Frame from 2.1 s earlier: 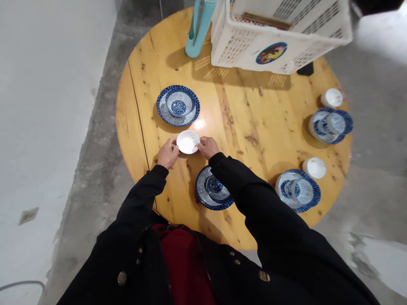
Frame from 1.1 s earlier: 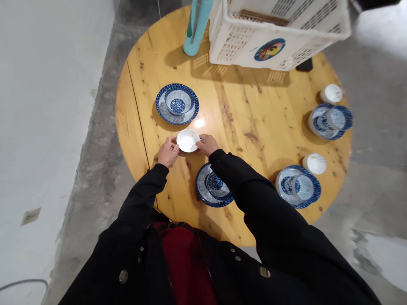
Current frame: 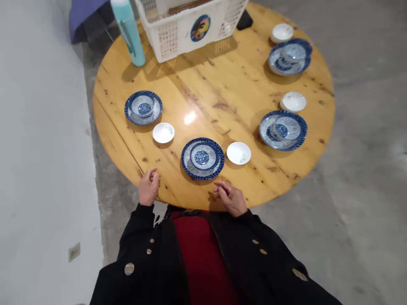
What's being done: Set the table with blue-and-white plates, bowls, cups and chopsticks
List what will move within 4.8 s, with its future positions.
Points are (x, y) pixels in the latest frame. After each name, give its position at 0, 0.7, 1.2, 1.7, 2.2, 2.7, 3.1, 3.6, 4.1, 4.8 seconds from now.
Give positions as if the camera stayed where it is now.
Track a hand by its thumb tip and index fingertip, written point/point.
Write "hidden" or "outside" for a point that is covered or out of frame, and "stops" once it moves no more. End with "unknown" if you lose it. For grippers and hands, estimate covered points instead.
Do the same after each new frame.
left hand: (157, 173)/(157, 170) (250, 199)/(249, 196) (293, 203)/(288, 199) outside/(395, 238) outside outside outside outside outside outside
right hand: (216, 188)/(212, 185) (279, 223)/(271, 219) (305, 226)/(288, 219) outside/(374, 245) outside/(394, 195) outside outside outside outside/(406, 22) outside

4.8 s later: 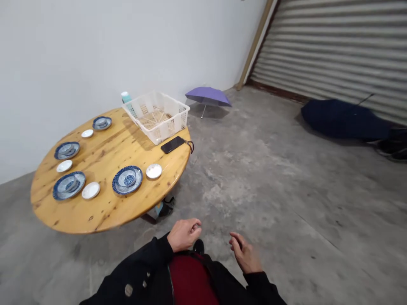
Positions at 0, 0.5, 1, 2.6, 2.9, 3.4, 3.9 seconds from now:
bundle of wooden chopsticks: (169, 116) (169, 116) (169, 116) hidden (169, 126) (171, 127) (163, 98)
left hand: (197, 230)/(201, 229) (185, 198)/(189, 198) (164, 184)/(168, 185) (155, 150)/(156, 154) (154, 151)/(155, 154) (156, 155)/(157, 156) (153, 158)/(154, 159)
right hand: (231, 239)/(227, 237) (208, 204)/(207, 206) (191, 123)/(190, 123) unknown

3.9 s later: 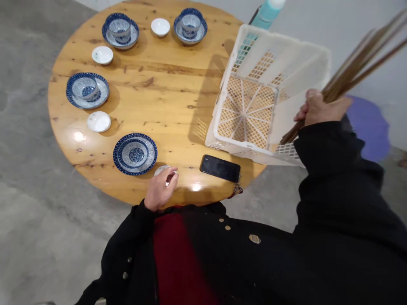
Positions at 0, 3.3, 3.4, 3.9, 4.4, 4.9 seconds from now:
bundle of wooden chopsticks: (337, 85) (158, 163) (153, 163) (161, 164) (168, 170) (168, 184)
left hand: (177, 175)/(179, 171) (168, 183)/(165, 171) (166, 181)/(160, 174) (169, 184)/(151, 191) (174, 195)/(156, 197) (174, 203)/(157, 205)
right hand: (306, 92)/(296, 100) (97, 186)/(129, 190) (94, 194)/(119, 180) (156, 187)/(156, 172) (150, 193)/(155, 184) (169, 189)/(178, 192)

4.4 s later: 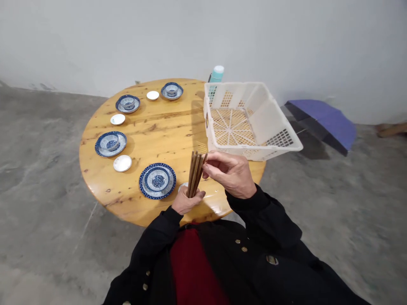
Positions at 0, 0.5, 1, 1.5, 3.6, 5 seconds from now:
bundle of wooden chopsticks: (195, 176) (200, 183) (189, 185) (189, 184) (180, 201) (177, 201)
pair of wooden chopsticks: hidden hidden (203, 184) (200, 182) (189, 190) (190, 191)
left hand: (206, 193)/(192, 200) (208, 202)/(194, 209) (199, 202)/(196, 212) (198, 201)/(199, 208) (189, 216)/(191, 221) (187, 215)/(188, 222)
right hand: (202, 167)/(200, 166) (208, 171)/(213, 175) (207, 168)/(207, 171) (202, 166)/(208, 172) (186, 172)/(193, 174) (193, 171)/(196, 175)

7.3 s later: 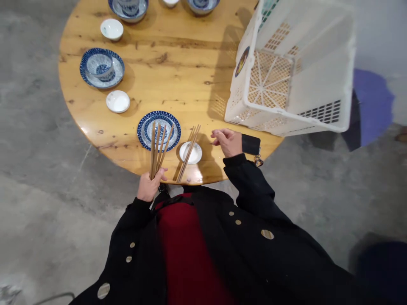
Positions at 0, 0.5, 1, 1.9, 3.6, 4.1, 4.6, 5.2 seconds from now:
bundle of wooden chopsticks: (157, 154) (167, 163) (176, 180) (71, 211) (59, 97) (54, 93) (42, 85) (74, 103)
left hand: (164, 169)/(167, 174) (173, 183)/(180, 186) (186, 207)/(175, 207) unknown
right hand: (213, 130)/(214, 136) (174, 162)/(174, 163) (146, 193)/(166, 205) (33, 215)/(72, 225) (35, 82)/(57, 106) (38, 76)/(53, 97) (35, 82)/(42, 81) (34, 83)/(35, 80)

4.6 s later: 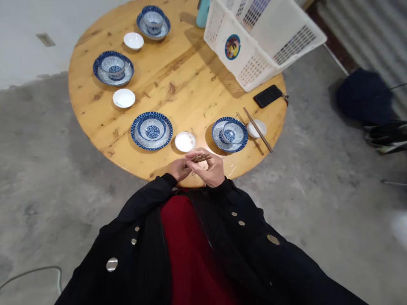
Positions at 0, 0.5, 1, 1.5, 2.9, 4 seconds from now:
bundle of wooden chopsticks: (196, 159) (194, 160) (180, 147) (160, 149) (175, 150) (161, 150)
pair of wooden chopsticks: hidden hidden (211, 141) (196, 135) (185, 141) (188, 145)
right hand: (189, 163)/(188, 158) (205, 159)/(199, 158) (216, 134)/(212, 136) (205, 110)/(207, 114) (185, 125)/(188, 125) (190, 128)/(188, 132)

